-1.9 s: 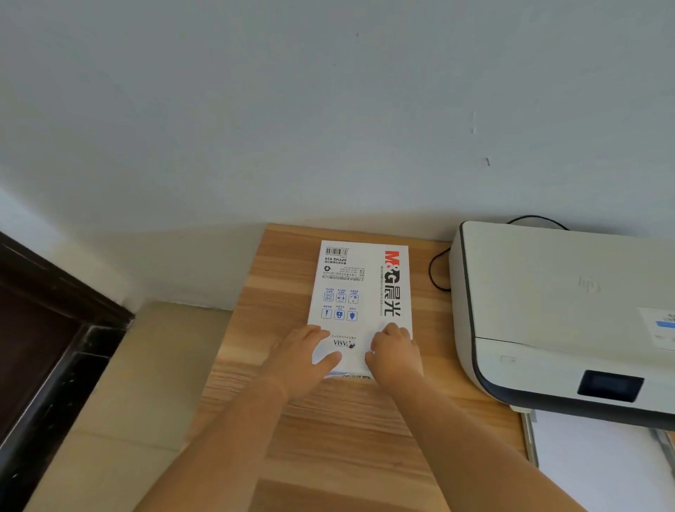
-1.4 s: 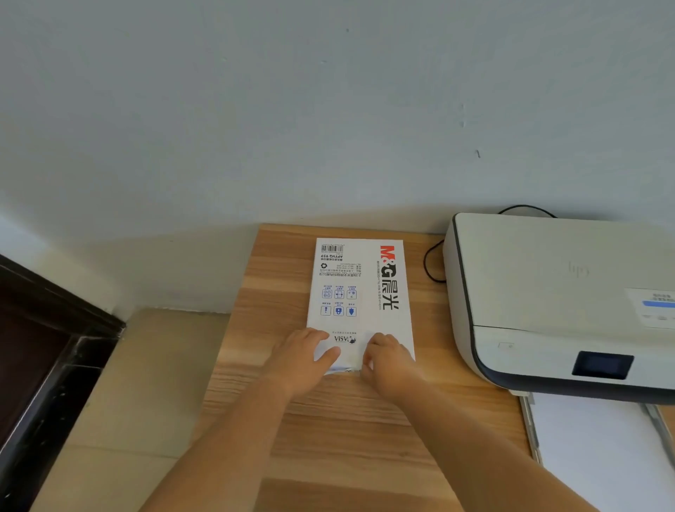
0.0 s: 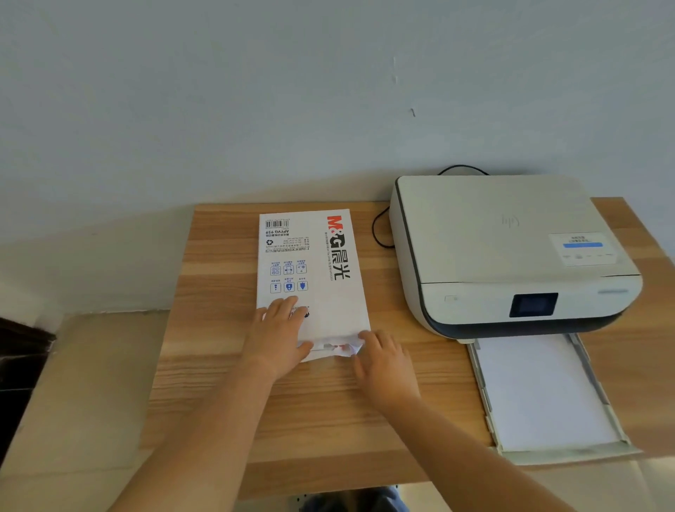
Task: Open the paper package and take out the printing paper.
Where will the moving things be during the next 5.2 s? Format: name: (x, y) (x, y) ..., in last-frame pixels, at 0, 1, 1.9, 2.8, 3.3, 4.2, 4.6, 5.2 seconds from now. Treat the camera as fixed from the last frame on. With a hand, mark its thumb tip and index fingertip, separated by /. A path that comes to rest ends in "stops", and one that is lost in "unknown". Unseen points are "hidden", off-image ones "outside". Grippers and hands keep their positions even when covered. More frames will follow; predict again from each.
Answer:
white printing paper sheets: hidden hidden hidden hidden hidden hidden (327, 354) (322, 374)
left hand: (313, 337)/(306, 302) (312, 348)/(312, 301) (304, 364)/(302, 319) (300, 367)/(296, 361) (292, 346)/(295, 333) (270, 394)/(287, 372) (268, 416)/(289, 386) (274, 438)/(291, 419)
right hand: (354, 352)/(357, 331) (351, 351)/(365, 314) (356, 347)/(370, 314) (342, 317)/(352, 298) (343, 316)/(352, 296) (347, 335)/(352, 303) (354, 348)/(363, 313) (371, 360)/(376, 360)

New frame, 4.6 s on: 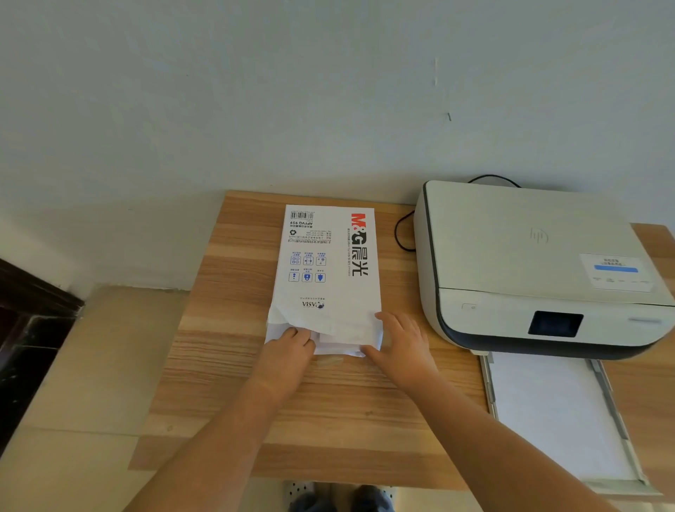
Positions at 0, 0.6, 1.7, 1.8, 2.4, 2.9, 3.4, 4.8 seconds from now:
white printing paper sheets: (337, 346) (330, 365) (324, 376) (323, 378) (322, 381) (326, 388) (325, 386) (317, 451)
left hand: (273, 398)/(296, 372) (276, 420)/(295, 404) (286, 362)/(269, 337) (283, 361)/(271, 331) (285, 368)/(276, 344) (281, 379)/(278, 356) (279, 359)/(271, 351) (266, 464)/(263, 422)
right hand: (364, 344)/(377, 311) (380, 357)/(385, 359) (371, 366)/(387, 337) (369, 364)/(381, 334) (365, 367)/(373, 345) (370, 380)/(373, 357) (376, 368)/(375, 363) (372, 465)/(369, 436)

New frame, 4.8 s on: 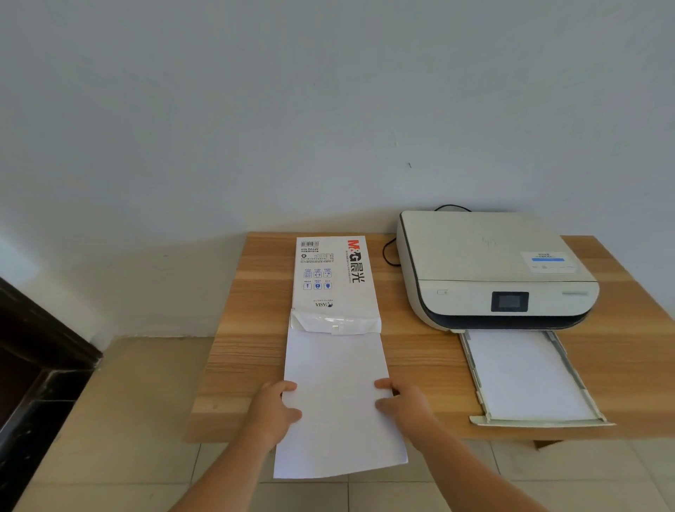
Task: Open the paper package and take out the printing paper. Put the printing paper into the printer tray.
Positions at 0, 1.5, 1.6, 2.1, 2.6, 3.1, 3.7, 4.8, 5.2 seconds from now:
white printing paper sheets: (337, 399) (469, 326) (493, 326) (554, 319) (563, 305) (573, 304) (573, 361) (563, 407) (553, 401)
left hand: (299, 412)/(294, 384) (419, 345)/(407, 310) (444, 345)/(430, 310) (507, 335)/(493, 300) (521, 318)/(509, 289) (539, 326)/(522, 298) (538, 379)/(518, 348) (543, 433)/(508, 400) (533, 426)/(496, 396)
right hand: (381, 403)/(377, 384) (530, 337)/(519, 301) (556, 336)/(544, 300) (617, 333)/(603, 301) (624, 323)/(612, 295) (629, 316)/(612, 290) (625, 373)/(611, 348) (617, 427)/(599, 404) (606, 420)/(588, 399)

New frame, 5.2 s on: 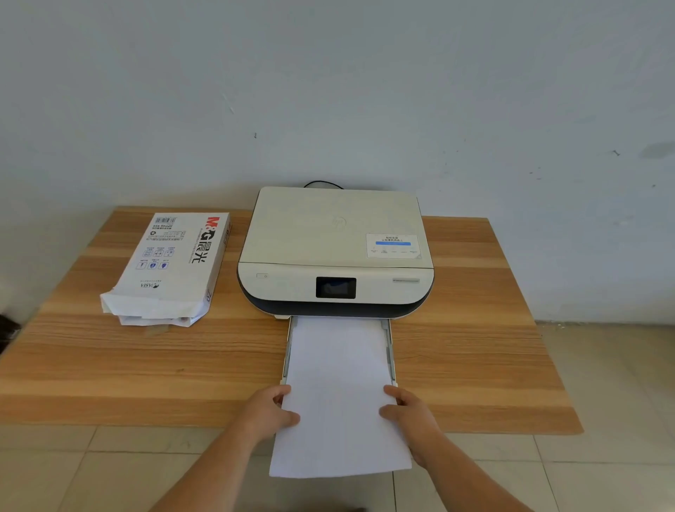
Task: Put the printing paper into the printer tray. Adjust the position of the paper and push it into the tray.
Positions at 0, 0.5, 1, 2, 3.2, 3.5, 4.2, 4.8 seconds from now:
white printing paper sheets: (340, 393) (341, 375) (341, 364) stops
left hand: (300, 419)/(288, 386) (300, 382)/(293, 358) (298, 364)/(291, 349) (291, 352)/(294, 341) (312, 376)/(320, 347) (312, 376)/(320, 347) (312, 373)/(318, 340) (311, 373)/(317, 340)
right hand: (382, 414)/(385, 391) (380, 384)/(384, 364) (388, 368)/(390, 352) (384, 360)/(381, 342) (361, 368)/(357, 340) stops

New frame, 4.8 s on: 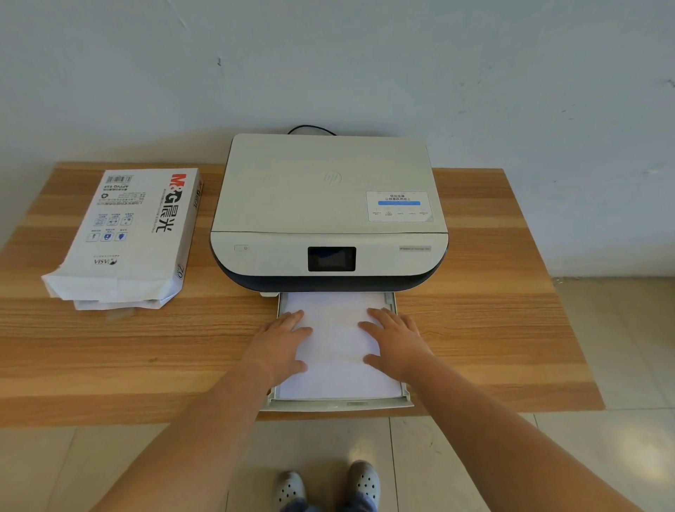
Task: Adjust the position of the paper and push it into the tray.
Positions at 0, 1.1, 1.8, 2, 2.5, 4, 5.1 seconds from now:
left hand: (306, 359)/(312, 321) (304, 362)/(314, 323) (304, 362)/(314, 323) (305, 359)/(315, 320) (305, 360)/(315, 321) (281, 326)/(279, 336) (281, 325)/(280, 335)
right hand: (365, 351)/(360, 316) (360, 355)/(357, 317) (362, 355)/(358, 317) (360, 349)/(358, 313) (360, 345)/(359, 312) (398, 325)/(398, 330) (396, 326)/(396, 331)

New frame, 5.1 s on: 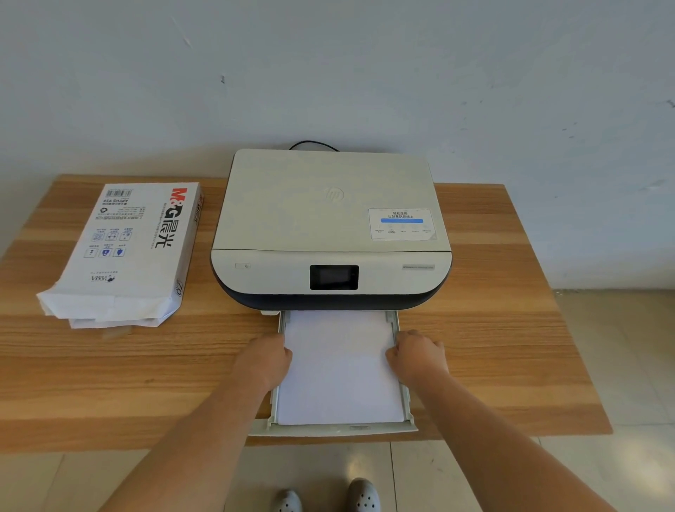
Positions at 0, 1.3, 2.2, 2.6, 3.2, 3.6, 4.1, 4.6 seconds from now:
white printing paper sheets: (339, 365) (339, 365) (339, 365) (340, 365) (341, 364) (341, 355) (341, 347) (343, 339)
printer paper tray: (340, 373) (339, 373) (341, 376) (342, 375) (341, 372) (341, 362) (342, 354) (343, 345)
left hand: (282, 345)/(281, 356) (289, 346)/(283, 352) (306, 443)/(296, 393) (305, 438)/(301, 383) (299, 447)/(290, 379) (303, 432)/(287, 363) (302, 401)/(288, 334) (309, 371)/(296, 312)
right hand: (399, 346)/(400, 351) (391, 344)/(399, 349) (390, 440)/(396, 376) (390, 437)/(406, 366) (385, 436)/(399, 359) (383, 420)/(399, 353) (382, 394)/(394, 324) (380, 377)/(394, 309)

